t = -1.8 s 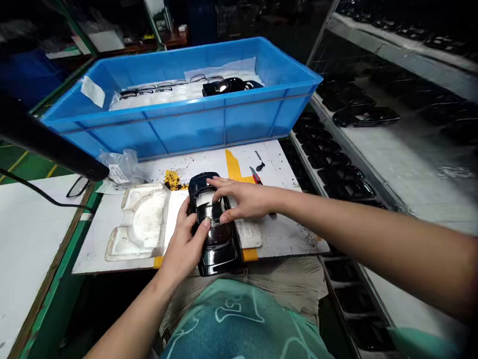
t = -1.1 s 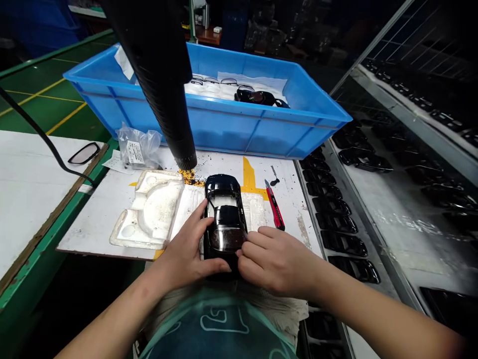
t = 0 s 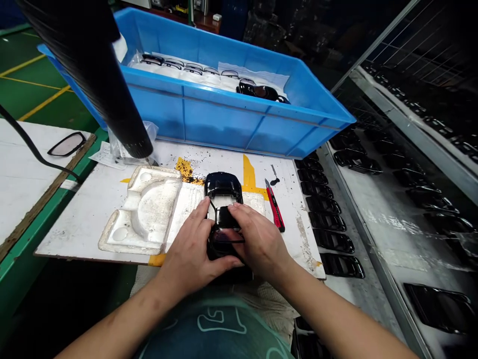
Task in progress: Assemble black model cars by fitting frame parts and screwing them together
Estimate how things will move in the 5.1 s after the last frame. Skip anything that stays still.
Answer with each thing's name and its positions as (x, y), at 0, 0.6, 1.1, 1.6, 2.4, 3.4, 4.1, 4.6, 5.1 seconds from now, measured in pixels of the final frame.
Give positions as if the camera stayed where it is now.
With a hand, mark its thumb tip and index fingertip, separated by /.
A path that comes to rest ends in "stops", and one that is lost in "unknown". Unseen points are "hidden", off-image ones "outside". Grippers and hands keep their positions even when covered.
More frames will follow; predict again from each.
black model car body: (224, 221) (229, 227) (227, 226) (228, 230) (225, 228) (225, 222) (225, 229) (229, 230) (228, 231)
black-framed tinted model car window: (226, 236) (231, 241) (230, 241) (229, 241) (228, 243) (228, 239) (222, 243) (234, 244) (230, 242)
left hand: (240, 262)/(218, 232) (223, 242)/(218, 229) (209, 227)/(213, 215) (219, 282)/(209, 231) (226, 273)/(207, 219) (223, 247)/(214, 224) (207, 230)/(210, 226) (226, 296)/(232, 244) (218, 238)/(214, 221)
right hand: (228, 230)/(228, 209) (254, 258)/(252, 225) (213, 295)/(213, 227) (251, 293)/(251, 231) (250, 252)/(247, 241) (238, 336)/(224, 268) (227, 313)/(229, 239) (241, 357)/(241, 269) (264, 269)/(271, 244)

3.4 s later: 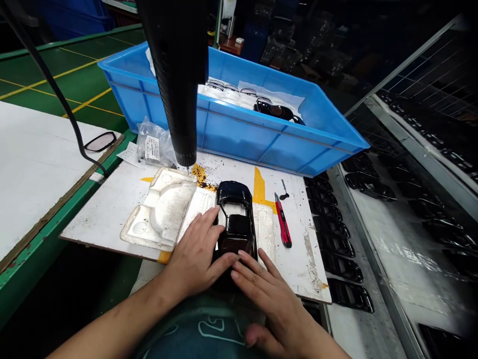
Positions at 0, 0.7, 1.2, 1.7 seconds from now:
black model car body: (235, 229) (236, 236) stops
left hand: (231, 253)/(224, 230) (218, 235)/(221, 231) (231, 303)/(242, 251) (228, 244)/(224, 227)
right hand: (240, 346)/(231, 275) (232, 319)/(238, 246) outside/(249, 277) (270, 281)/(279, 257)

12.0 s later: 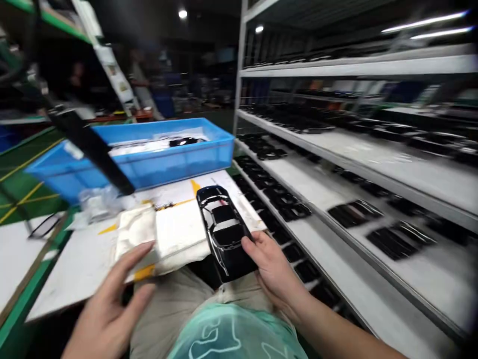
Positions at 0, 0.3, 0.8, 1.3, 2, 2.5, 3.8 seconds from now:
black model car body: (225, 231) (192, 223) (189, 220) (189, 219) (189, 220) (189, 219) (194, 213)
black-framed tinted model car window: (228, 235) (195, 225) (192, 226) (192, 227) (192, 227) (191, 226) (195, 222)
left hand: (153, 286)/(150, 253) (191, 259)/(176, 231) (192, 257)/(179, 228) (193, 260)/(182, 230) (194, 258)/(180, 228) (198, 253)/(182, 224) (206, 232)/(178, 228)
right hand: (243, 235)/(244, 241) (201, 222)/(208, 229) (208, 234)/(210, 219) (197, 236)/(201, 217) (197, 235)/(198, 218) (194, 234)/(196, 218) (200, 228)/(200, 215)

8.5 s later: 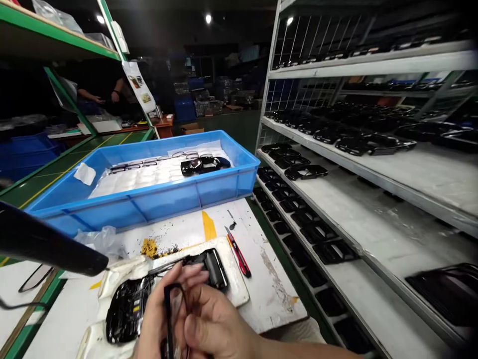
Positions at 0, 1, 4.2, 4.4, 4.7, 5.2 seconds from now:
black-framed tinted model car window: (174, 321) (154, 321) hidden (253, 305) (228, 308) (235, 315)
red utility knife: (238, 253) (234, 244) hidden (376, 314) hidden hidden
left hand: (205, 345)/(180, 264) (180, 322)/(151, 264) unknown
right hand: (181, 330)/(177, 322) (232, 239)/(231, 227) (305, 311)/(321, 301) (351, 341)/(317, 286) (269, 293)/(262, 294) (238, 317)/(249, 295)

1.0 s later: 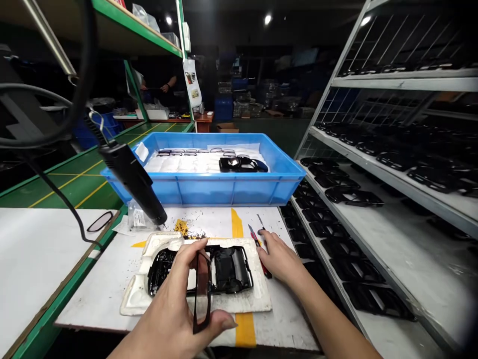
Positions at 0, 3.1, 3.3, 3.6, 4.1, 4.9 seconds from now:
black-framed tinted model car window: (202, 291) hidden (303, 313) (269, 308) (279, 316) (263, 318)
red utility knife: (260, 251) hidden outside hidden hidden hidden
right hand: (261, 246)/(260, 234) (348, 347)/(369, 344) outside/(375, 325) (321, 308)/(306, 308) (297, 317)/(293, 304) (270, 320)/(283, 319)

